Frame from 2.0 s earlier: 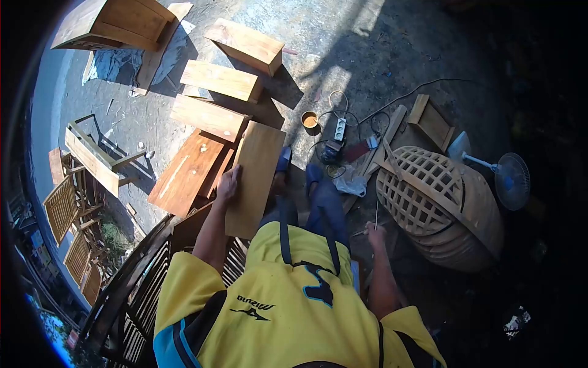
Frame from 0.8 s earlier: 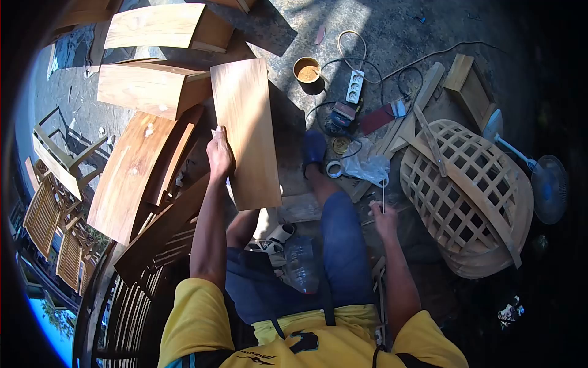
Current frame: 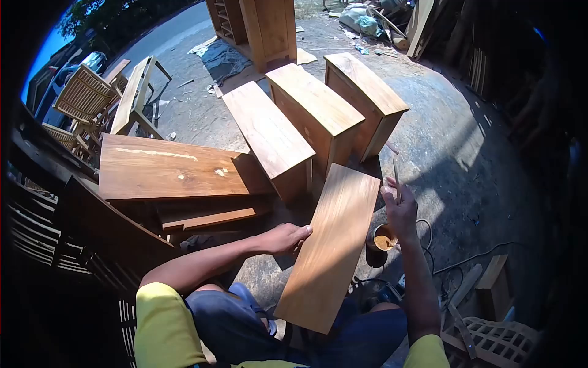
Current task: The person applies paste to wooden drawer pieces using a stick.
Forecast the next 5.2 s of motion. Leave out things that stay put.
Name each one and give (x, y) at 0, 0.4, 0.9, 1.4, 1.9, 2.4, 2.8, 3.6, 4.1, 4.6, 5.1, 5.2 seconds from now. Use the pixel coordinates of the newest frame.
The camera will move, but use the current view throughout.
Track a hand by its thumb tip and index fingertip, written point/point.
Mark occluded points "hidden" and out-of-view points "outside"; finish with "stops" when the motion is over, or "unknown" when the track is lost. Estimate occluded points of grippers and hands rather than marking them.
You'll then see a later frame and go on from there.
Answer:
wooden drawer: (331, 247) (324, 249) (324, 249) (324, 249) (324, 249) (324, 249) (324, 249) (325, 248) (326, 255) stops
flat wooden stick: (397, 180) (362, 181) (336, 227) (337, 232) (340, 233) (350, 231) (372, 236) (373, 235) (500, 298) hidden hidden hidden
left hand: (311, 227)/(301, 245) (250, 251)/(248, 252) (190, 303)/(200, 303) unknown
right hand: (385, 191)/(388, 184) (361, 191)/(370, 177) (348, 240)/(356, 222) (349, 242)/(355, 221) (349, 242)/(356, 221) (355, 245)/(362, 231) (382, 253)/(387, 245) (380, 253)/(388, 244) (487, 293)/(483, 286) unknown

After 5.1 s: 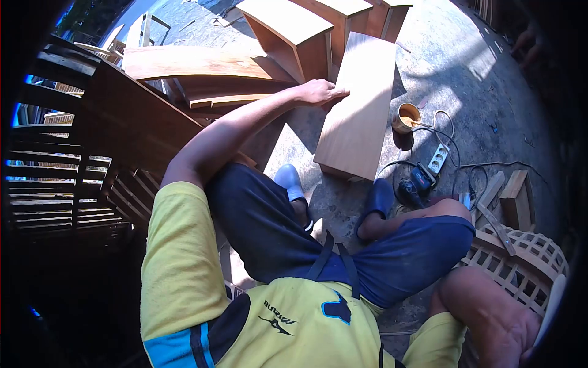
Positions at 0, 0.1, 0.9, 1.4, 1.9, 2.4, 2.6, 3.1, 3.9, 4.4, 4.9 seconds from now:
wooden drawer: (358, 106) (358, 104) (361, 103) (364, 98) (361, 95) (356, 93) stops
flat wooden stick: hidden hidden (554, 235) (445, 128) (423, 112) (468, 129) (499, 138) (487, 159) (479, 154) (437, 134) (414, 142)
small yellow cup of paste: (407, 118) (407, 118) (407, 118) (407, 118) (407, 118) (407, 118) (407, 118) (409, 118) (405, 119) (411, 141) (412, 142)
left hand: (349, 91)/(334, 101) (347, 92)/(338, 97) (343, 82)/(338, 91) (346, 73)/(334, 80) (342, 74)/(337, 83) (424, 120)/(428, 113) (431, 130)/(432, 110) (418, 129)/(405, 94) (413, 133)/(409, 109) (419, 151)/(413, 128) (421, 153)/(415, 130)

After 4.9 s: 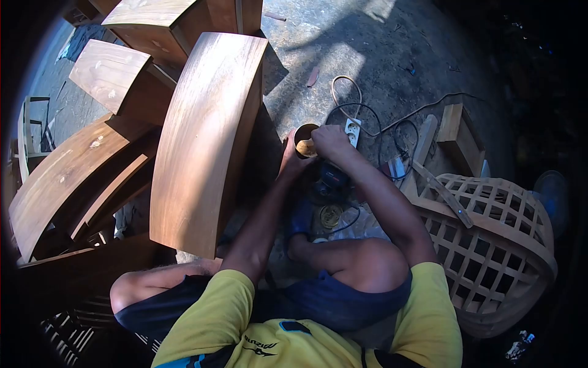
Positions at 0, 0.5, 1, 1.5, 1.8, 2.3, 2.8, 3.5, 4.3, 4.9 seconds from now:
wooden drawer: (204, 138) (204, 138) (204, 138) (204, 138) (204, 138) (205, 144) (203, 159) (204, 160) (204, 160) (212, 151)
flat wooden stick: (311, 143) (327, 146) (320, 144) (313, 142) (321, 148) (377, 184) (280, 249) (345, 247) (349, 231) (323, 235)
left hand: (321, 155)/(306, 128) (309, 180)/(297, 155) (261, 277)/(265, 252) (153, 196)/(148, 182) (141, 191)/(138, 172) (162, 132)/(184, 139) (169, 151)/(180, 139) (250, 274)/(258, 243) (285, 65)/(274, 38) (165, 158)/(174, 154)
right hand: (318, 143)/(321, 141) (341, 152)/(336, 146) (322, 144)/(320, 139) (324, 145)/(325, 141) (334, 152)/(331, 145) (393, 207)/(384, 183) (299, 271)/(285, 246) (358, 247)/(342, 220) (358, 230)/(344, 206) (331, 237)/(320, 210)

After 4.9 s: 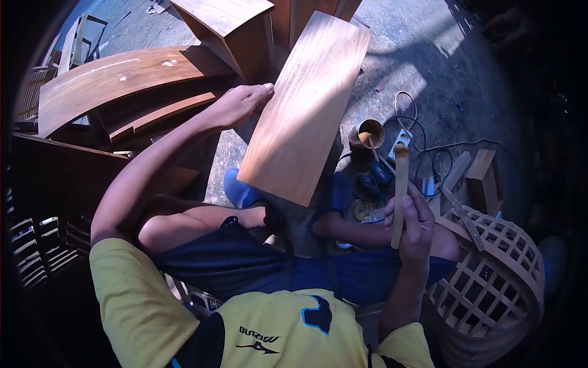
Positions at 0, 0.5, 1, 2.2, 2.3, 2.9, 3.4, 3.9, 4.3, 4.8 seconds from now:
flat wooden stick: (400, 195) (341, 181) (334, 167) (284, 156) (279, 149) (332, 106) (320, 105) (334, 97) (323, 102) (329, 104)
left hand: (272, 90)/(272, 94) (257, 156)/(277, 123) (258, 156)/(275, 126) (240, 165)/(266, 145) (240, 166)/(267, 145) (243, 171)/(277, 140) stops
right hand: (409, 196)/(400, 176) (357, 195)/(349, 169) (354, 197)/(344, 168) (301, 172)/(298, 154) (298, 168)/(296, 153) (346, 120)/(341, 107) (338, 112)/(336, 99) (347, 114)/(343, 98) (342, 108)/(338, 98) (342, 115)/(337, 103)

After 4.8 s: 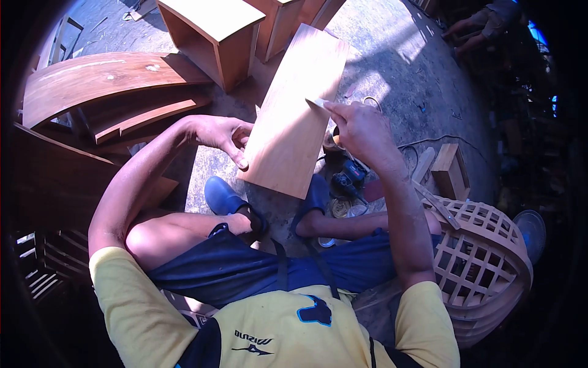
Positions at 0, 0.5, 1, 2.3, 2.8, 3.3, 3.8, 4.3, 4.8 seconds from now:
wooden drawer: (294, 110) (294, 112) (294, 113) (293, 106) (306, 136) (307, 151) (311, 168) stops
flat wooden stick: (322, 105) (322, 103) (292, 155) (358, 164) (383, 170) (372, 180) (370, 136) (375, 149) (369, 150)
left hand: (244, 169)/(268, 144) (243, 169)/(268, 143) (240, 170)/(267, 145) (277, 55)/(283, 71) (284, 80)/(290, 85) (286, 92)/(293, 90) (298, 144)/(301, 105) (297, 149)/(302, 106) (292, 148)/(296, 102)
right hand: (334, 114)/(328, 105) (333, 115)/(327, 106) (309, 165)/(300, 149) (364, 180)/(361, 172) (384, 182)/(376, 177) (374, 195)/(377, 179) (375, 164)/(378, 143) (384, 172)/(383, 152) (376, 178)/(377, 156)

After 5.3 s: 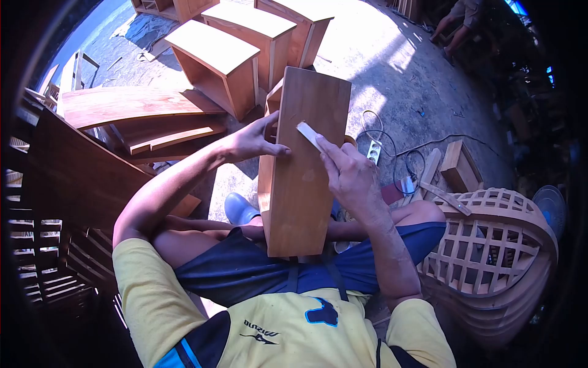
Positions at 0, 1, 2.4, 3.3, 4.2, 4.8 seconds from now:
wooden drawer: (305, 162) (306, 167) (308, 169) (308, 167) (304, 170) (304, 147)
flat wooden stick: (312, 137) (346, 130) (314, 147) (372, 151) (351, 171) (349, 151)
left hand: (291, 152)/(297, 116) (287, 156)/(293, 116) (292, 159)/(301, 120) (294, 155)/(298, 114) (289, 96)/(305, 110) (285, 73)/(304, 84)
right hand: (326, 158)/(321, 136) (356, 153)/(355, 136) (331, 165)/(328, 143) (373, 164)/(377, 151) (339, 150)/(335, 150) (338, 132)/(333, 133)

